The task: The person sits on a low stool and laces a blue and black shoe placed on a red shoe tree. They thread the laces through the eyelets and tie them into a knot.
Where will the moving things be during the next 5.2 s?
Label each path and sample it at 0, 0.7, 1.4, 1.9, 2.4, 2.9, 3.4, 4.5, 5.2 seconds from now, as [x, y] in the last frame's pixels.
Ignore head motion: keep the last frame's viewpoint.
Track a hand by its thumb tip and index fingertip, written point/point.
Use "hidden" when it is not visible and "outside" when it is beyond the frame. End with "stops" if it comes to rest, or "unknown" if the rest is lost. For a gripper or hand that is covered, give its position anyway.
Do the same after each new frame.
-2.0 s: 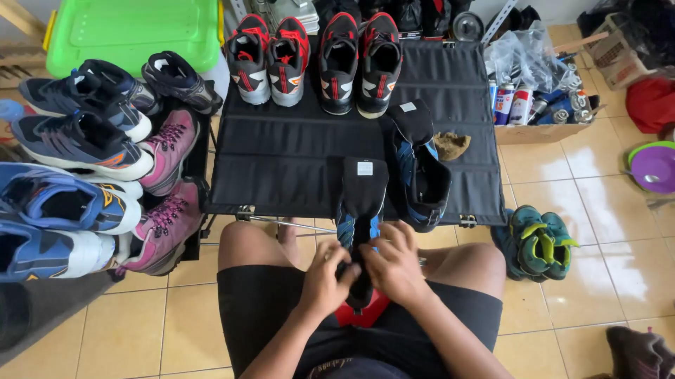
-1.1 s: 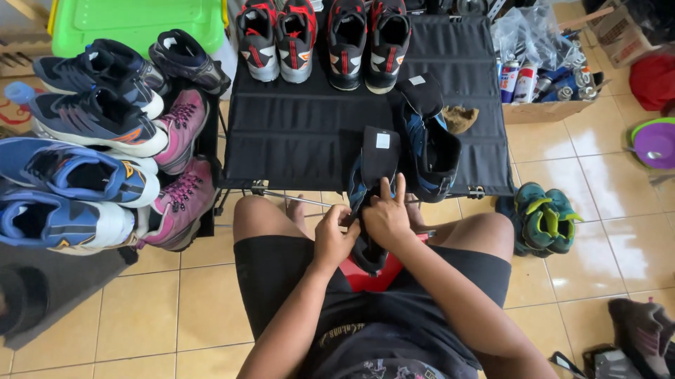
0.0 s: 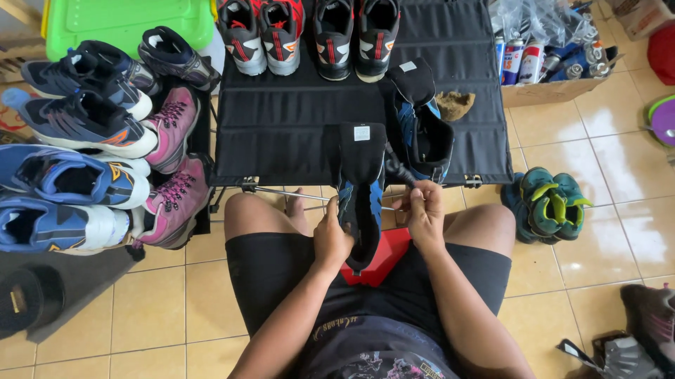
blue and black shoe: [361, 200] [368, 205] [366, 203] [358, 215] [356, 217] [342, 224] [345, 226] [354, 230] [354, 230]
dark shoelace: [401, 173] [396, 204] [393, 211] [389, 206] [385, 197] [345, 216] [348, 214] [334, 192] [364, 204]
left hand: [349, 225]/[337, 197] [347, 220]/[344, 208] [360, 207]/[371, 202] [352, 229]/[355, 237] [351, 240]/[362, 218] [332, 237]/[341, 219] [328, 235]/[336, 219] [332, 192]/[341, 179] [362, 209]/[366, 196]
right hand: [414, 190]/[415, 187] [382, 225]/[391, 207] [373, 224]/[386, 208] [378, 223]/[379, 206] [373, 218]/[377, 205] [355, 248]/[343, 228] [363, 252]/[353, 238] [344, 225]/[347, 212] [371, 205]/[370, 202]

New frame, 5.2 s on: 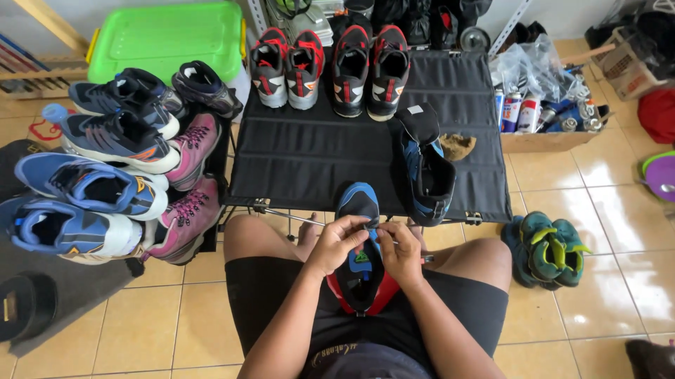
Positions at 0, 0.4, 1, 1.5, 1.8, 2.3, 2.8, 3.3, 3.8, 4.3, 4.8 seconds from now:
dark shoelace: [369, 227] [367, 228] [362, 232] [362, 234] [359, 238] [338, 230] [347, 238] [338, 236] [332, 224] [343, 235] [351, 231]
left hand: [367, 232]/[371, 221] [368, 230]/[369, 219] [368, 232]/[367, 212] [363, 234]/[361, 227] [355, 246]/[354, 239] [341, 234]/[343, 230] [354, 240]/[352, 230] [343, 238]/[333, 236] [338, 232]/[334, 231] [350, 242]/[350, 234] [355, 237]/[355, 222]
right hand: [376, 228]/[375, 226] [370, 231]/[370, 227] [372, 239]/[374, 237] [377, 246]/[376, 247] [387, 249]/[386, 251] [388, 237]/[379, 237] [369, 247]/[371, 227] [371, 246]/[368, 244] [395, 231]/[390, 224] [372, 242]/[369, 238] [364, 241]/[371, 232]

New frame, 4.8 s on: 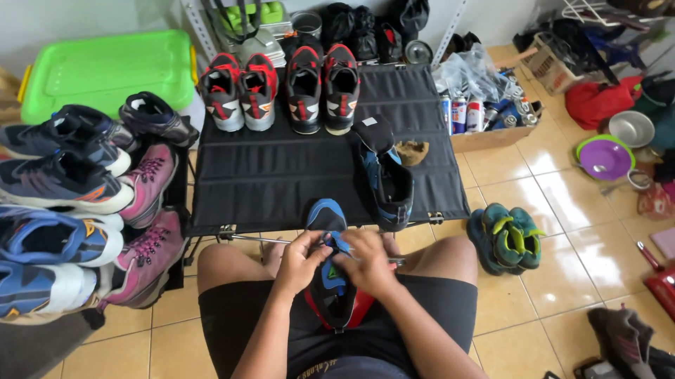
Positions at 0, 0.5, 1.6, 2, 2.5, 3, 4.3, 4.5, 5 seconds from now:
dark shoelace: [325, 241] [323, 242] [322, 239] [317, 230] [325, 232] [323, 231] [323, 234] [311, 233] [314, 237]
left hand: [330, 247]/[328, 233] [330, 253]/[331, 234] [323, 245]/[320, 235] [322, 243]/[315, 227] [330, 245]/[319, 214] [320, 247]/[311, 212] [328, 246]/[322, 213] [327, 251]/[316, 216] [320, 241]/[310, 236]
right hand: [339, 250]/[345, 240] [345, 252]/[347, 251] [342, 247]/[343, 247] [348, 243]/[349, 243] [333, 252]/[335, 250] [352, 239]/[351, 242] [327, 253]/[329, 245] [332, 251]/[332, 253] [336, 247]/[340, 250]

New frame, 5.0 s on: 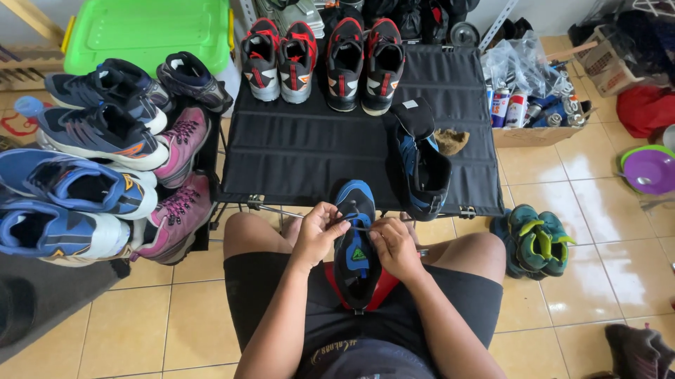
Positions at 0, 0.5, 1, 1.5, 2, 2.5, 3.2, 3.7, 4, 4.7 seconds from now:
dark shoelace: [346, 219] [350, 226] [363, 222] [354, 223] [365, 213] [346, 225] [335, 217] [360, 219] [353, 213] [324, 226]
left hand: [351, 223]/[342, 217] [362, 235]/[358, 232] [361, 230]/[356, 222] [356, 227]/[350, 213] [362, 231]/[359, 206] [358, 232]/[353, 230] [360, 231]/[356, 226] [360, 228]/[355, 222] [357, 223]/[357, 216] [313, 213]/[299, 201]
right hand: [369, 232]/[372, 235] [364, 236]/[365, 237] [362, 235]/[368, 223] [368, 231]/[373, 235] [362, 236]/[360, 231] [371, 230]/[372, 229] [366, 232]/[367, 236] [368, 229]/[372, 211] [363, 234]/[366, 239] [390, 221]/[387, 231]

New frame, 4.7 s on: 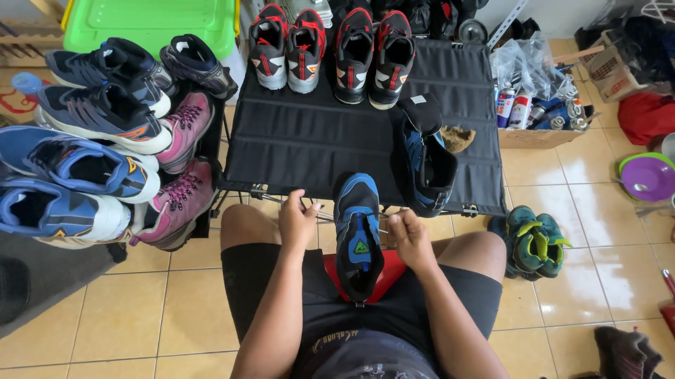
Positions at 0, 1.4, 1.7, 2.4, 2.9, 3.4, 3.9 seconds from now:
dark shoelace: [329, 218] [318, 187] [374, 222] [370, 205] [363, 205] [372, 211] [374, 213]
left hand: [317, 205]/[304, 193] [285, 178]/[287, 181] [373, 217]/[368, 216] [365, 224]/[359, 221] [362, 225]/[360, 221] [364, 213]/[365, 215] [361, 230]/[369, 202]
right hand: [396, 215]/[392, 226] [401, 214]/[399, 213] [384, 218]/[381, 218] [376, 212]/[374, 207] [373, 212]/[370, 204] [372, 218]/[370, 212] [371, 223]/[369, 216]

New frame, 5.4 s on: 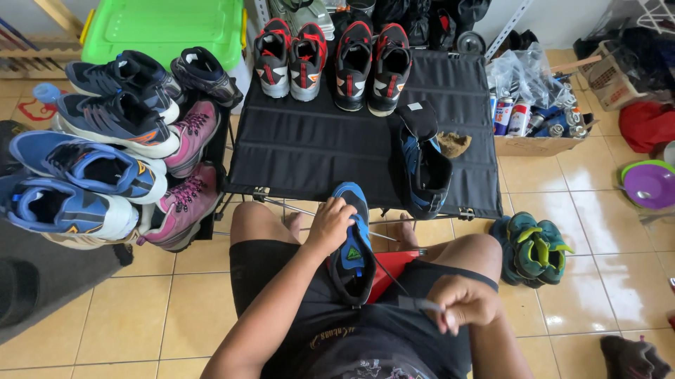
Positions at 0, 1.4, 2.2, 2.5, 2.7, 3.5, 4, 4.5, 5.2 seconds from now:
dark shoelace: [397, 282] [353, 200] [303, 179] [339, 204] [306, 182] [334, 198] [333, 206] [335, 205] [335, 215]
left hand: [352, 220]/[355, 211] [327, 197]/[325, 179] [237, 173]/[231, 169] [305, 177]/[291, 164] [368, 215]/[372, 200] [357, 232]/[344, 215] [350, 228]/[345, 224] [345, 223]/[343, 216] [343, 227]/[349, 220]
right hand: [459, 335]/[461, 343] [386, 207]/[385, 209] [400, 231]/[397, 232] [381, 218]/[379, 220] [359, 211]/[363, 217] [347, 212]/[347, 207] [344, 212]/[342, 207] [342, 211]/[342, 211] [348, 223]/[355, 219]

